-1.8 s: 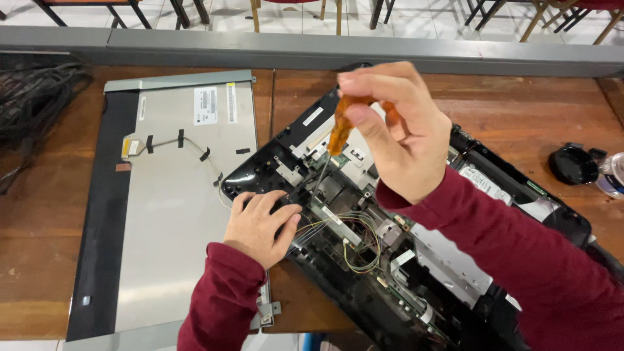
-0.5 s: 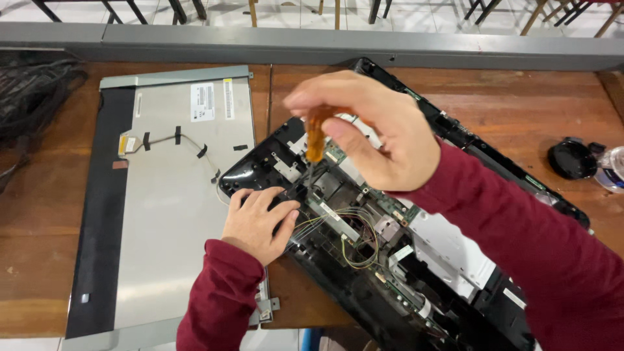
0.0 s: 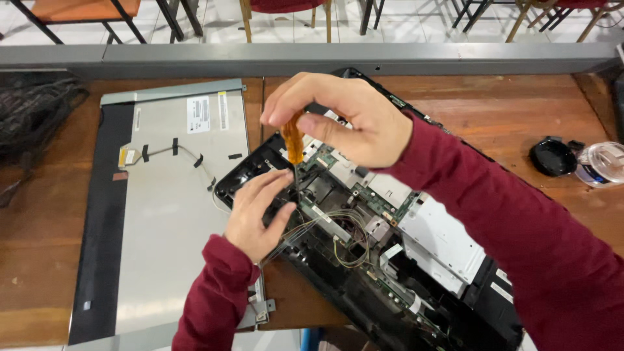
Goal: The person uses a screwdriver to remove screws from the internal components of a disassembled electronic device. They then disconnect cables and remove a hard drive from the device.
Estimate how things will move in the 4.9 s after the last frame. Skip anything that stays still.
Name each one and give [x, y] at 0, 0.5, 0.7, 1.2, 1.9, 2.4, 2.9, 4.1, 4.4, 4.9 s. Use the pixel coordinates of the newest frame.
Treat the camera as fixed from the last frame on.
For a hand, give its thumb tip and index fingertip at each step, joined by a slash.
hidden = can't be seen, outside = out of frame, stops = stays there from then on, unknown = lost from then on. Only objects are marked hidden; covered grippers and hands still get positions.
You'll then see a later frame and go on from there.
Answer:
orange-handled screwdriver: [293, 145] [296, 150] [295, 163] [306, 153] [308, 161] [316, 152] [304, 147] outside outside outside
left hand: [292, 203]/[291, 177] [309, 195]/[302, 197] [310, 195]/[305, 188] [308, 201]/[301, 187] [301, 195]/[309, 192] [306, 197]/[307, 192] [303, 193]/[305, 191] [288, 191]/[298, 180] [287, 183]/[289, 179] [268, 180]/[277, 177]
right hand: [299, 117]/[275, 123] [261, 167]/[293, 124] [282, 143]/[283, 125] [266, 167]/[301, 126] [314, 166]/[271, 125] [284, 168]/[286, 90] [306, 156]/[297, 134] outside outside outside

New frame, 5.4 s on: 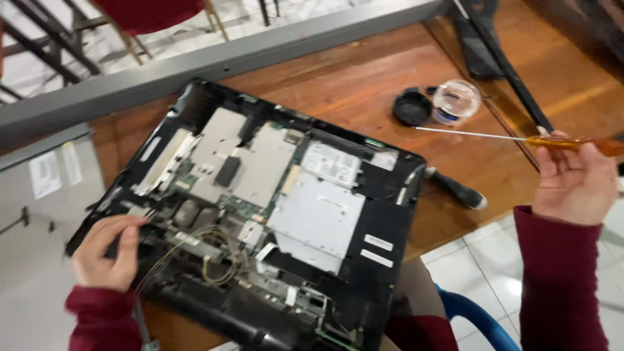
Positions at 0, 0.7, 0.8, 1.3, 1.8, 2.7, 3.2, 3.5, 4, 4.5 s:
orange-handled screwdriver: [541, 141] [246, 166] [241, 170] [210, 202] [212, 192] [213, 189] [209, 191] [178, 208] [126, 255] [106, 239]
left hand: [131, 224]/[143, 222] [181, 279]/[180, 283] [160, 303]/[159, 311] [93, 331]/[117, 348] [111, 333]/[117, 348] [117, 331]/[118, 347] [115, 331]/[117, 347] [116, 328]/[117, 346] [119, 326]/[120, 343] [119, 327]/[124, 343]
right hand: [586, 146]/[582, 143] [275, 153]/[279, 96] [269, 155]/[272, 103] [237, 192]/[224, 154] [232, 174]/[220, 139] [229, 172]/[224, 133] [226, 175]/[219, 136] [203, 195]/[177, 163] [157, 258]/[120, 236] [124, 206]/[99, 205]

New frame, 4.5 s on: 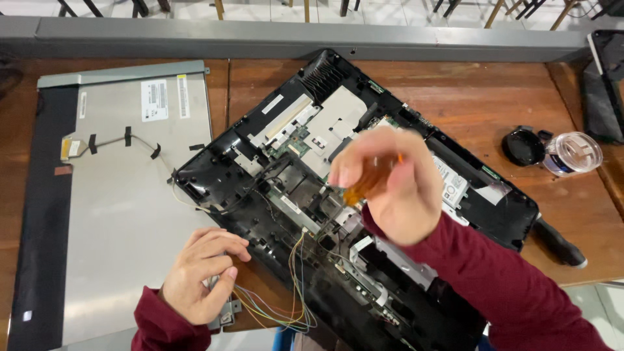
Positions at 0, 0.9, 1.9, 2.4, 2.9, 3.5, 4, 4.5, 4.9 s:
orange-handled screwdriver: [359, 190] [353, 193] [363, 177] [372, 214] [349, 149] [308, 200] [366, 214] [362, 172] [368, 190]
left hand: [232, 267]/[228, 283] [233, 266]/[235, 283] [235, 264]/[237, 277] [238, 264]/[239, 279] [236, 256]/[239, 269] [236, 255]/[238, 266] [239, 260]/[239, 275] stops
right hand: [401, 164]/[360, 154] [375, 168]/[359, 162] [365, 145]/[350, 184] [425, 218]/[343, 229] [363, 89]/[329, 106] [290, 187]/[270, 204] [389, 182]/[352, 195] [393, 133]/[372, 130] [385, 158]/[376, 171]

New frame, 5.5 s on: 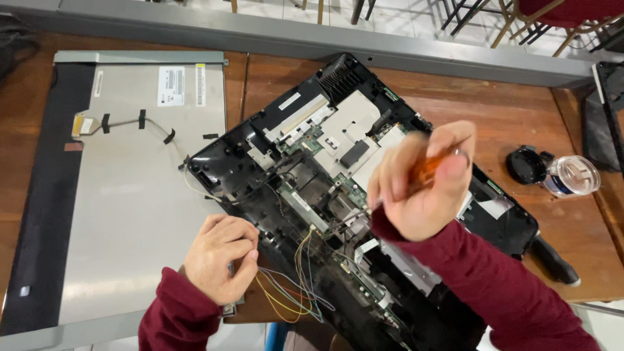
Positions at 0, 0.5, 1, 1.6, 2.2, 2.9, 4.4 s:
orange-handled screwdriver: [421, 174] [432, 173] [400, 176] [396, 169] [417, 165] [388, 159] [403, 149]
right hand: [451, 167]/[425, 159] [457, 169]/[442, 155] [450, 167]/[400, 159] [448, 150]/[389, 135] [461, 153]/[401, 140] [415, 148]/[397, 132] [414, 149]/[399, 136]

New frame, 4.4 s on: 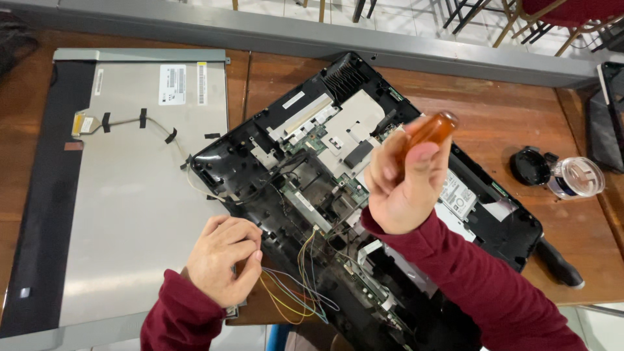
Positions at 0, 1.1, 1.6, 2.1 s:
orange-handled screwdriver: [414, 148] [402, 157] [395, 157] [407, 156]
right hand: [426, 149]/[410, 135] [414, 150]/[424, 126] [397, 147]/[405, 117] [423, 131]/[425, 108]

